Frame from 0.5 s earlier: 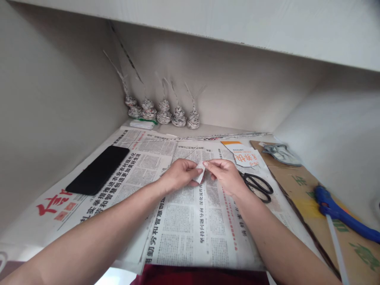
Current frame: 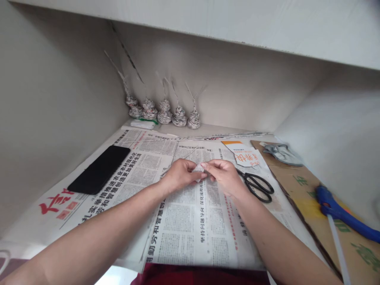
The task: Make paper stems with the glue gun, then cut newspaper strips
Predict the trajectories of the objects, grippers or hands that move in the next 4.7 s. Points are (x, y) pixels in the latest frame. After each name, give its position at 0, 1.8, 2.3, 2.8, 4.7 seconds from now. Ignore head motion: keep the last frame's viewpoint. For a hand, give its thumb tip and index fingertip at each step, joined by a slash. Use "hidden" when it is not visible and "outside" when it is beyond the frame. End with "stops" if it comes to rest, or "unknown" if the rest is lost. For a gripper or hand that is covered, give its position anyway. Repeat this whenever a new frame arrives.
small newspaper piece rolled into a stem: (201, 169) hidden hidden hidden (209, 157)
left hand: (207, 175)/(202, 178) (281, 154)/(287, 142) (288, 154)/(277, 155) (274, 129)/(266, 137) (213, 158)/(211, 161)

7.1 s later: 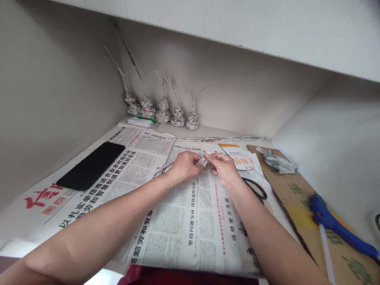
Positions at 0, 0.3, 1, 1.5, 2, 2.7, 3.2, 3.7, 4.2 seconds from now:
left hand: (203, 167)/(195, 169) (209, 165)/(194, 169) (205, 166)/(206, 171) (207, 166)/(210, 170) (208, 167)/(206, 173) (209, 167)/(209, 174) (209, 167)/(211, 171) (208, 167)/(211, 170) (206, 166)/(209, 167)

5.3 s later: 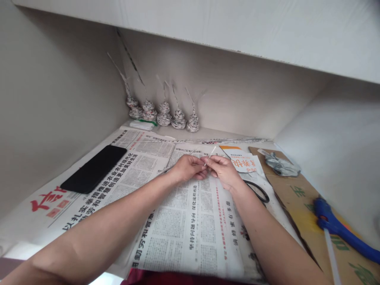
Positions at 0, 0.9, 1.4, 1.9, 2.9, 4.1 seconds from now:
small newspaper piece rolled into a stem: (210, 157) (211, 157) (207, 156) (203, 159) (201, 158) (205, 157)
left hand: (206, 167)/(209, 169) (211, 169)/(208, 172) (207, 167)/(207, 171) (207, 158)/(204, 161) (205, 157)/(203, 159) (197, 152)/(198, 153)
right hand: (204, 159)/(205, 162) (204, 158)/(212, 165) (203, 160)/(204, 164) (197, 166)/(205, 169) (198, 167)/(201, 169) (201, 165)/(204, 168)

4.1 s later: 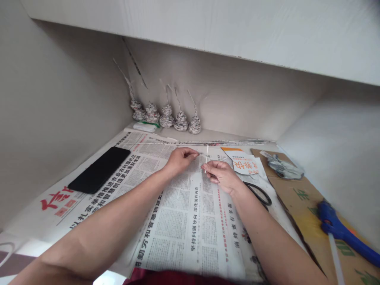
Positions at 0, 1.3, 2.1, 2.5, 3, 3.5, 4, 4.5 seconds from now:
small newspaper piece rolled into a stem: (207, 159) (217, 153) (217, 153) (221, 151) (222, 150) (217, 150) (219, 150) (220, 151)
long thin white stick: hidden hidden (190, 169) (196, 171) (202, 158) stops
left hand: (199, 154)/(200, 155) (190, 157)/(191, 159) (199, 155)/(205, 151) (209, 162)/(208, 163) (203, 159)/(201, 158) (209, 159)/(205, 160) (207, 157)/(206, 160) (210, 159)/(207, 162)
right hand: (203, 167)/(206, 170) (212, 157)/(215, 162) (214, 157)/(215, 160) (217, 157)/(218, 160) (218, 155)/(217, 158) (213, 156)/(213, 158) stops

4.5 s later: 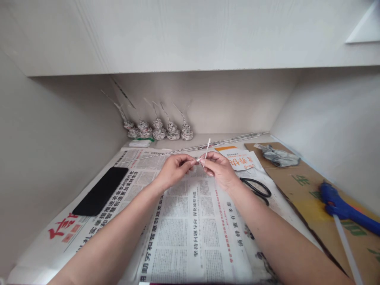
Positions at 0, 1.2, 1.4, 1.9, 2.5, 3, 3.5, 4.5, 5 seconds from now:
small newspaper piece rolled into a stem: (206, 153) (202, 156) (195, 161) (194, 162) (194, 163) (196, 163) (196, 162) (197, 178) (195, 176)
long thin white stick: (190, 163) (185, 155) (178, 155) (177, 157) (181, 159) (182, 160) (182, 160) (182, 161) (184, 164)
left hand: (198, 162)/(197, 165) (189, 153)/(192, 152) (192, 154)/(190, 150) (191, 155)/(190, 156) (192, 160)/(189, 165) (194, 162)/(193, 165) (195, 160)/(193, 163) (195, 162)/(190, 167) (196, 164)/(191, 170)
right hand: (201, 160)/(203, 159) (197, 165)/(194, 162) (194, 170)/(190, 168) (196, 165)/(194, 168) (196, 165)/(195, 166) (196, 165)/(195, 166) (199, 162)/(197, 163) (193, 175)/(193, 179) (192, 175)/(194, 179)

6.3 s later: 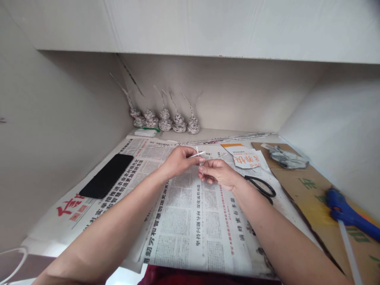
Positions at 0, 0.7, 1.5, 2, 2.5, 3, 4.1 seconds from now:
small newspaper piece rolled into a stem: (199, 160) (200, 158) (200, 157) (196, 151) (196, 153) (198, 158) (199, 158)

